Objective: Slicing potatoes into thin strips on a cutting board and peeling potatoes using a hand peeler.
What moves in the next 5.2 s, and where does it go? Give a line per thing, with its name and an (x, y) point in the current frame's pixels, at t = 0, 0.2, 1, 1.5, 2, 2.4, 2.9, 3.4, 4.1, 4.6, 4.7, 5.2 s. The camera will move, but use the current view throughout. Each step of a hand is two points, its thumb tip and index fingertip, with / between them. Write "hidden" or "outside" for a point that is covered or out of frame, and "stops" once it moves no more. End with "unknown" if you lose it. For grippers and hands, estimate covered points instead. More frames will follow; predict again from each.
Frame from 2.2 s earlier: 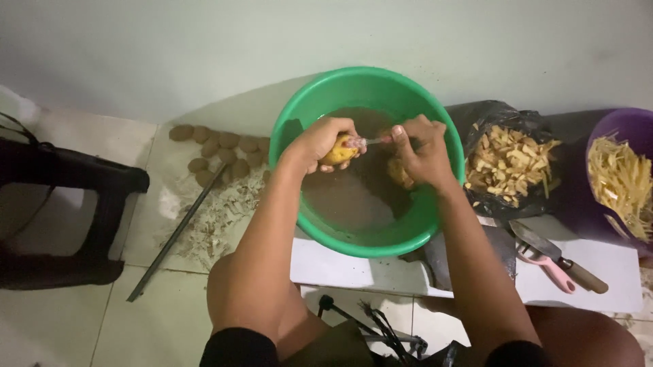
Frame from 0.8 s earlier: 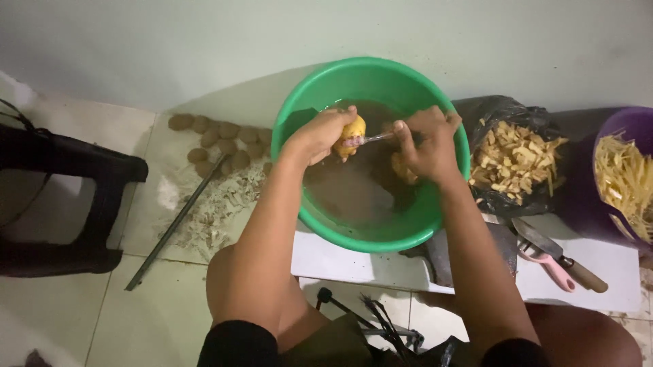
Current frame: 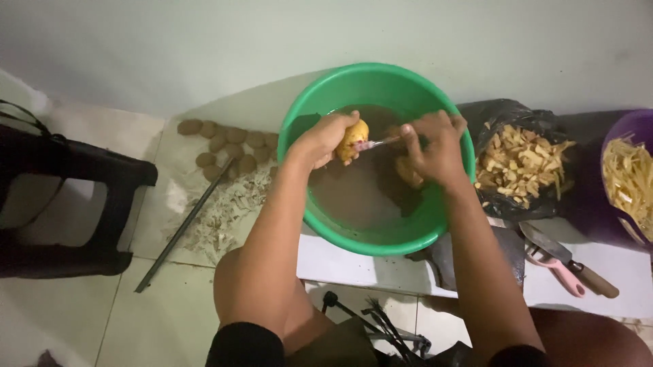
yellow potato: (353, 140) (353, 140) (354, 144) (349, 132) (343, 134) (350, 145) (350, 149) (346, 149) (349, 149) stops
toothbrush with clear handle: (384, 142) (381, 142) (375, 146) (379, 161) (381, 142) (371, 154) (378, 150) (382, 143) (384, 150) (387, 142) (381, 150) (378, 149)
left hand: (355, 111)/(361, 130) (356, 112)/(360, 132) (360, 124)/(359, 143) (353, 104)/(352, 125) (356, 100)/(353, 116) (358, 109)/(358, 136) (360, 120)/(361, 142) (361, 125)/(363, 144) (369, 116)/(367, 149) (361, 101)/(370, 151) (357, 99)/(370, 151) (362, 97)/(366, 149)
right hand: (413, 125)/(413, 139) (408, 126)/(408, 140) (395, 129)/(403, 145) (391, 145)/(407, 159) (395, 133)/(403, 138) (383, 137)/(393, 141) (382, 141)/(394, 145) (391, 137)/(400, 141) (399, 135)/(403, 142) (401, 136)/(403, 141) (397, 138)/(400, 143) (386, 140)/(394, 144)

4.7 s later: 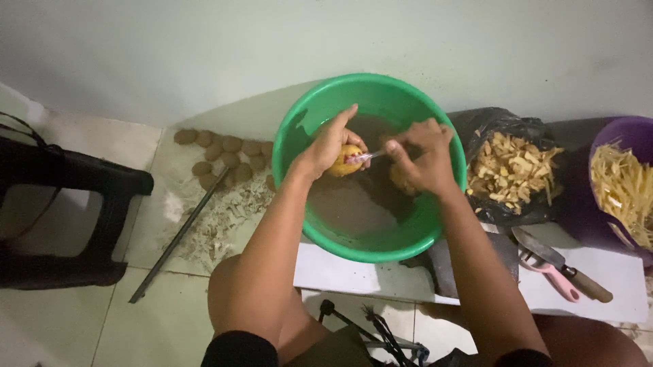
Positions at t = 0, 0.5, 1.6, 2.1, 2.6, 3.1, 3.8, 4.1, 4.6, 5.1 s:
yellow potato: (345, 160) (347, 157) (343, 168) (333, 137) (345, 150) (346, 153) (342, 151) (342, 152) (343, 148) (346, 159)
toothbrush with clear handle: (377, 154) (374, 154) (376, 148) (380, 164) (372, 145) (374, 145) (379, 140) (382, 140) (383, 138) (369, 155)
left hand: (352, 104)/(366, 155) (357, 102)/(363, 153) (365, 119)/(367, 144) (330, 93)/(346, 132) (349, 119)/(356, 135) (352, 124)/(356, 140) (348, 123)/(355, 140) (345, 122)/(354, 141) (352, 117)/(357, 135) (354, 130)/(354, 152)
right hand: (392, 142)/(396, 147) (381, 145)/(389, 148) (386, 139)/(397, 146) (384, 156)/(396, 156) (386, 137)/(391, 141) (389, 137)/(394, 141) (395, 134)/(400, 139) (396, 132)/(400, 139) (399, 131)/(400, 138) (377, 145)/(387, 146)

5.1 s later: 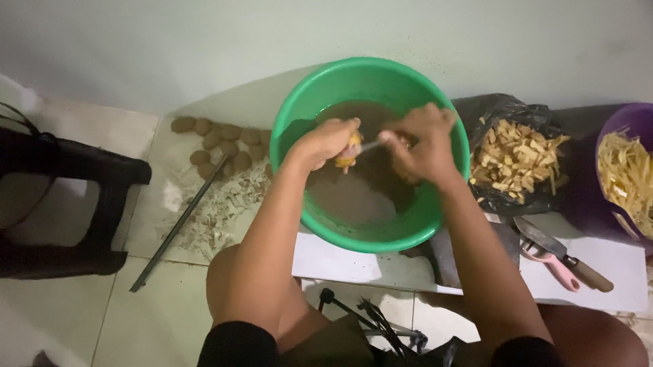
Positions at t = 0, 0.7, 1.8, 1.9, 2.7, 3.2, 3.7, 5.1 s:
yellow potato: (348, 150) (348, 148) (346, 136) (350, 138) (341, 136) (344, 143) (335, 126) (345, 132)
toothbrush with clear handle: (371, 146) (364, 157) (384, 123) (372, 140) (383, 129) (360, 156) (380, 136) (386, 134)
left hand: (356, 120)/(356, 143) (354, 122)/(349, 141) (353, 102)/(360, 125) (356, 109)/(359, 130) (341, 99)/(353, 126) (356, 121)/(355, 139) (343, 93)/(344, 110) (357, 107)/(360, 120)
right hand: (380, 135)/(390, 137) (373, 140)/(389, 141) (404, 119)/(407, 124) (385, 132)/(391, 135) (394, 123)/(400, 126) (371, 143)/(380, 141) (400, 131)/(409, 128) (405, 130)/(407, 130)

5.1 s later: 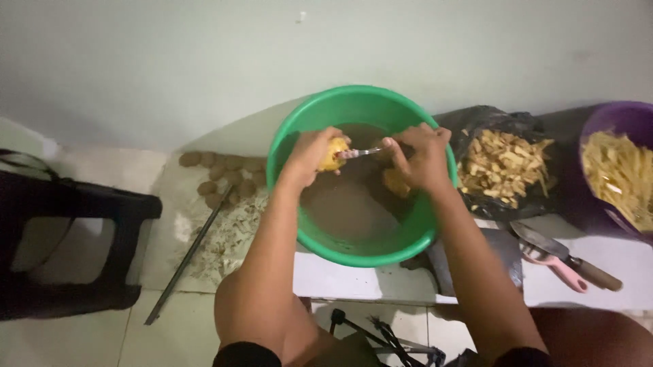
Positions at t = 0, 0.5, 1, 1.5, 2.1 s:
yellow potato: (332, 153) (337, 145) (355, 147) (374, 155) (359, 170)
toothbrush with clear handle: (370, 151) (399, 198) hidden hidden hidden
left hand: (340, 129)/(345, 141) (349, 149)/(336, 128) (363, 158)/(357, 134) (385, 160)/(373, 135) (366, 181)/(364, 159)
right hand: (388, 146)/(391, 146) (417, 192)/(420, 193) (513, 257)/(519, 245) (576, 294)/(581, 282) (571, 291)/(573, 270)

